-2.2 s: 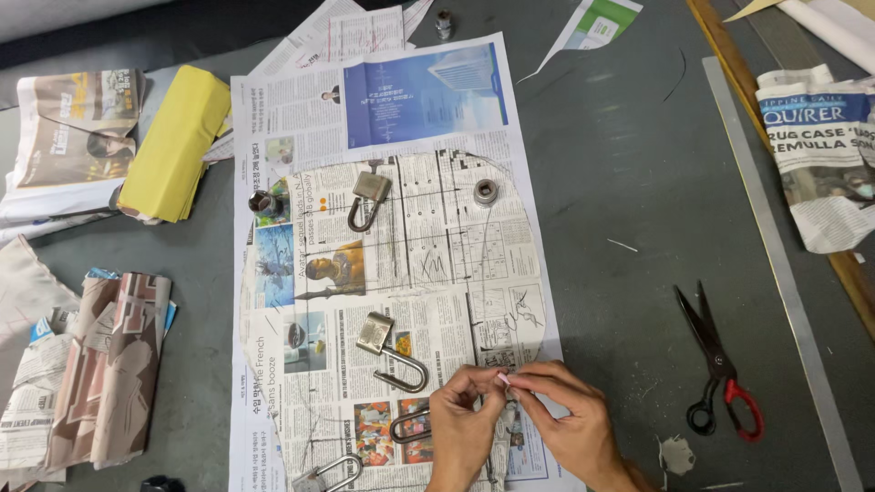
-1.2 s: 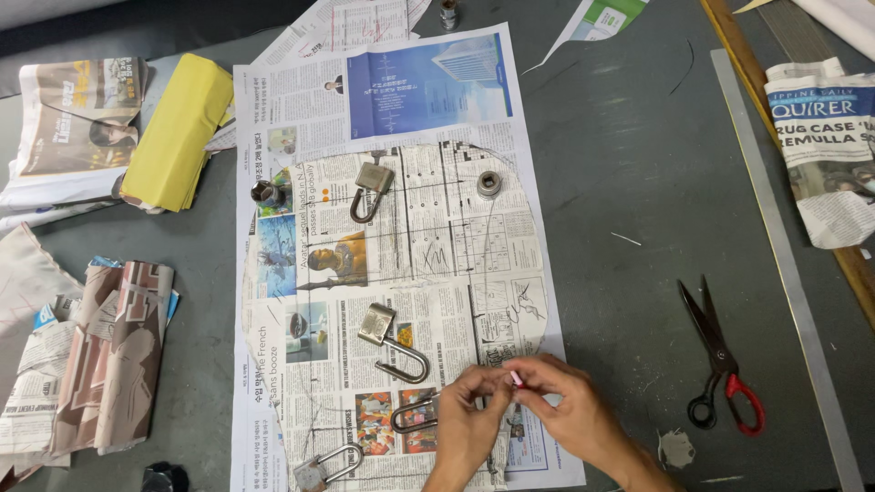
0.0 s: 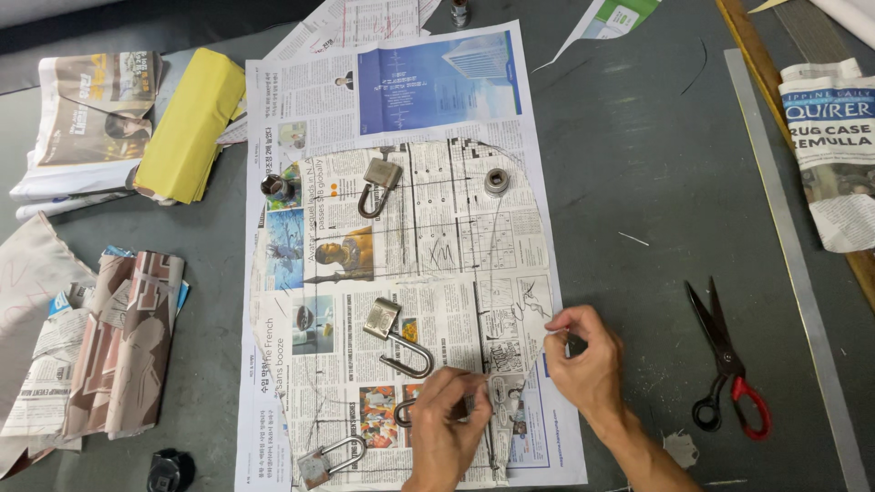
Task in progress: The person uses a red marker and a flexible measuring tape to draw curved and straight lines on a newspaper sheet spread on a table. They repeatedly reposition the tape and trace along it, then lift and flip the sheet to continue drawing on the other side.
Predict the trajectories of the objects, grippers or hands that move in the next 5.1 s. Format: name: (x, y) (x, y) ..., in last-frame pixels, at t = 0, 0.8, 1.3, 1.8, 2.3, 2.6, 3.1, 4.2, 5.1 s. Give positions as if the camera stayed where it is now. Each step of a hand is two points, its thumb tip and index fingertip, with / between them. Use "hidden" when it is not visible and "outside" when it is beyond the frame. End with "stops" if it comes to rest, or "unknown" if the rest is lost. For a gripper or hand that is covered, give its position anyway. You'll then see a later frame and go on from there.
red grease-pencil marker: (563, 338) (574, 290) (464, 360) (389, 408) (303, 443) (275, 458) (263, 449) (226, 458) (212, 383)
thin peeled strip of marker wrapper: (525, 369) outside hidden hidden hidden hidden hidden hidden hidden
left hand: (483, 391)/(484, 380) (201, 481)/(198, 477) (393, 427)/(393, 408) (366, 408)/(375, 399) (280, 449)/(293, 439) (253, 463)/(256, 461) outside (239, 491)/(217, 439) (239, 358)/(216, 354)
right hand: (558, 332)/(556, 326) (576, 305)/(563, 279) (464, 373)/(451, 354) (389, 418)/(379, 399) (304, 454)/(298, 431) (284, 466)/(278, 446) (262, 459)/(264, 440) (232, 464)/(226, 453) (222, 390)/(212, 382)

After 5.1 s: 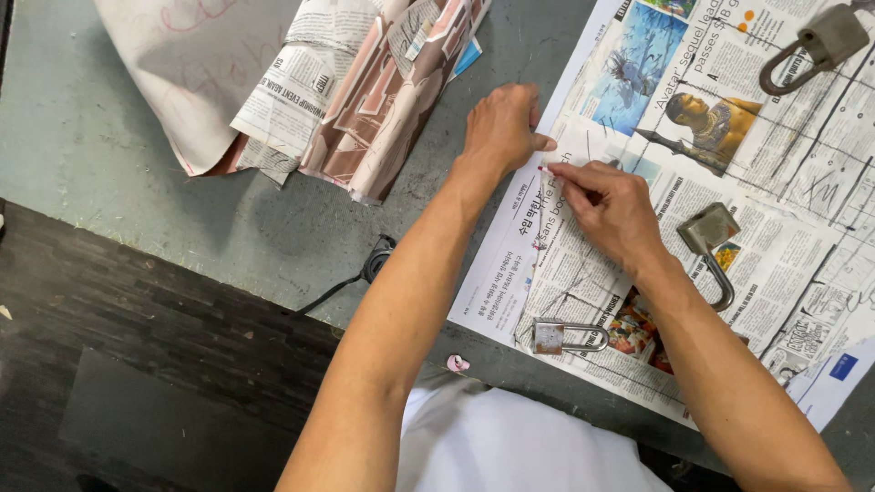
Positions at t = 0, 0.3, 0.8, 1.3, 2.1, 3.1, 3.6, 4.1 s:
red grease-pencil marker: (551, 171) (546, 169) (548, 193) (551, 217) (542, 278) (516, 338) (543, 167) (552, 137)
right hand: (563, 188)/(550, 169) (565, 181)/(551, 164) (562, 211)/(549, 196) (558, 235)/(546, 217) (549, 294)/(538, 277) (528, 349)/(516, 335) (560, 178)/(546, 164) (572, 150)/(561, 138)

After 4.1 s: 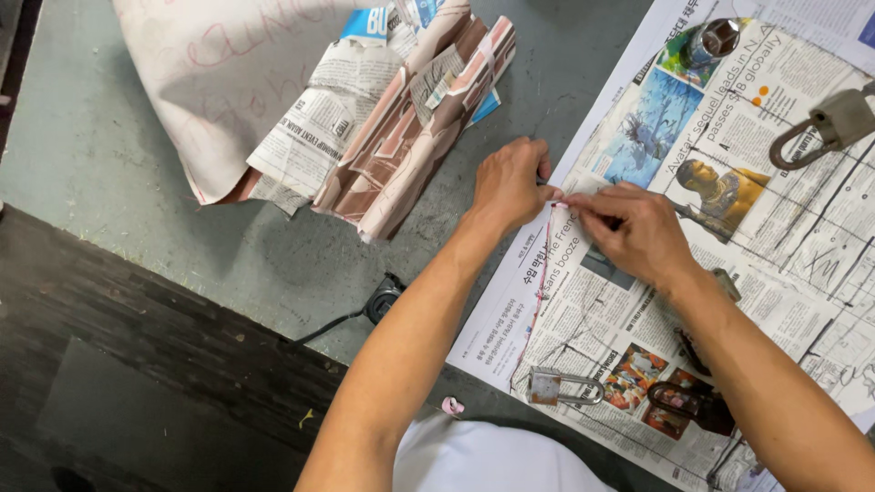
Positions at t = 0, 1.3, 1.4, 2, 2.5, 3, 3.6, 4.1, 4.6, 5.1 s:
red grease-pencil marker: (561, 205) (577, 184) (597, 154) (605, 143) (633, 108) (667, 65) (823, 43) (820, 30) (803, 27) (791, 18)
left hand: (559, 194)/(539, 177) (564, 217)/(542, 183) (565, 217)/(545, 184) (568, 216)/(545, 182) (567, 212)/(547, 180) (568, 207)/(550, 176) (756, 159)/(774, 120) (785, 120)/(797, 64) stops
right hand: (579, 220)/(569, 207) (594, 195)/(583, 180) (610, 167)/(602, 151) (622, 152)/(615, 135) (642, 119)/(641, 102) (670, 82)/(671, 65) (832, 58)/(831, 39) (829, 47)/(830, 29) (813, 35)/(808, 22) (802, 29)/(801, 9)

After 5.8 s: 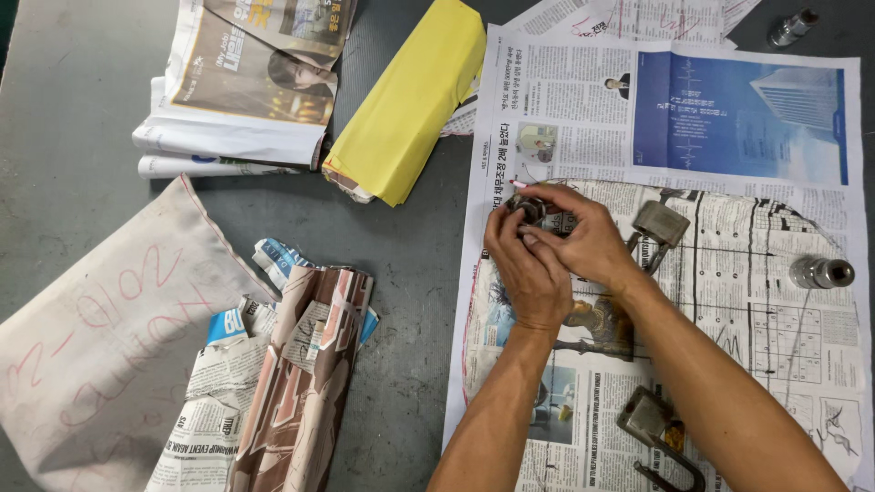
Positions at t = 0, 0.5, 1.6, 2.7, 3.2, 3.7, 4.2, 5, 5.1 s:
red grease-pencil marker: (522, 186) (589, 148) (551, 176) (511, 203) (504, 210) (493, 250) (636, 150) (592, 164) (590, 161)
short steel socket: (529, 210) (583, 198) hidden hidden hidden (568, 192) (568, 192) (575, 207) (583, 203)
left hand: (531, 238)/(518, 211) (583, 238)/(554, 196) (595, 243)/(567, 192) (603, 240)/(580, 193) (598, 240)/(574, 199) (588, 238)/(564, 185) (577, 230)/(584, 182) (571, 215)/(551, 195) (579, 218)/(555, 189)
right hand: (528, 239)/(523, 193) (577, 203)/(582, 156) (557, 175)/(560, 163) (525, 209)/(524, 199) (518, 217)/(520, 210) (505, 255)/(501, 243) (656, 150)/(640, 141) (605, 172)/(590, 162) (602, 170)/(585, 162)

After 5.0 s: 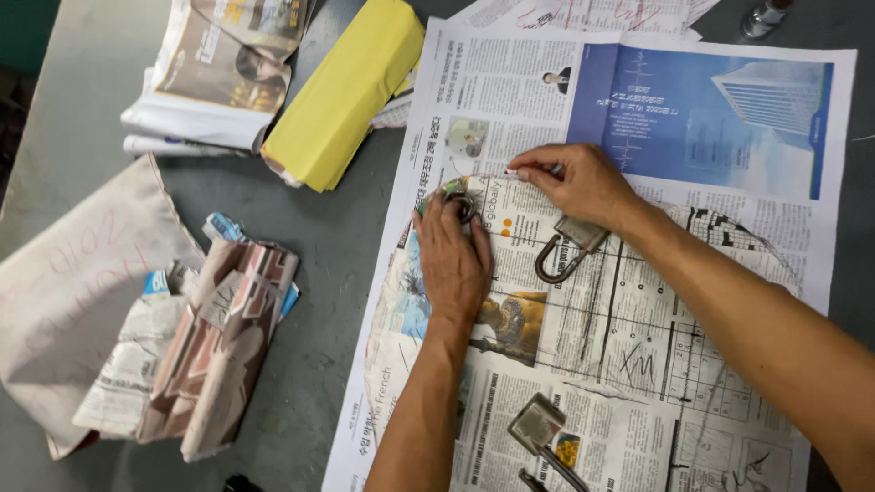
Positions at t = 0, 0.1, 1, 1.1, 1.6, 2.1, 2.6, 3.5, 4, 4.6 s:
red grease-pencil marker: (514, 171) (513, 168) (504, 178) (512, 180) (526, 180) (539, 183) (540, 185) (568, 183) (583, 182) (607, 193)
left hand: (477, 217)/(456, 197) (484, 221)/(455, 191) (565, 227)/(536, 194) (563, 227)/(536, 194) (562, 224)/(535, 192) (579, 235)/(559, 204) (582, 239)/(562, 204) (574, 234)/(562, 196) (635, 257)/(622, 217) (652, 263)/(632, 213)
right hand: (524, 180)/(514, 169) (523, 177)/(511, 169) (520, 183)/(506, 177) (527, 185)/(513, 179) (540, 183)/(528, 176) (550, 185)/(538, 177) (556, 186)/(542, 180) (583, 186)/(570, 182) (595, 188)/(582, 181) (620, 199)/(608, 190)

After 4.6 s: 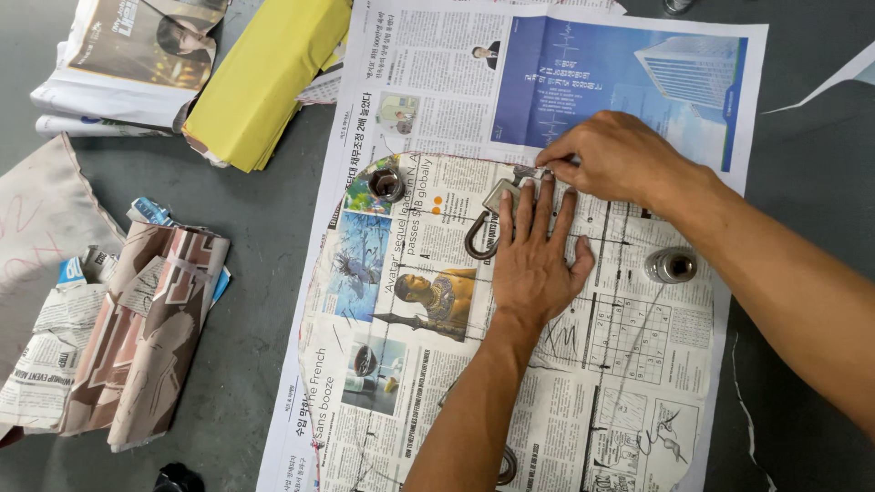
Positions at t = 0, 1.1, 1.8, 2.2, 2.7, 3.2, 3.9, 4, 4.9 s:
red grease-pencil marker: (541, 168) (553, 176) (599, 183) (624, 189) (636, 201) (663, 220) (649, 221) stops
left hand: (584, 241)/(566, 189) (581, 251)/(575, 195) (587, 251)/(597, 194) (602, 247)/(618, 197) (624, 254)/(617, 200) (610, 269)/(625, 225) (607, 278)/(647, 235) (607, 279)/(648, 234) (610, 274)/(634, 231)
right hand: (553, 175)/(543, 165) (574, 186)/(560, 178) (612, 187)/(599, 179) (638, 196)/(626, 185) (653, 203)/(642, 197) (671, 220)/(662, 211) (664, 224)/(653, 215) stops

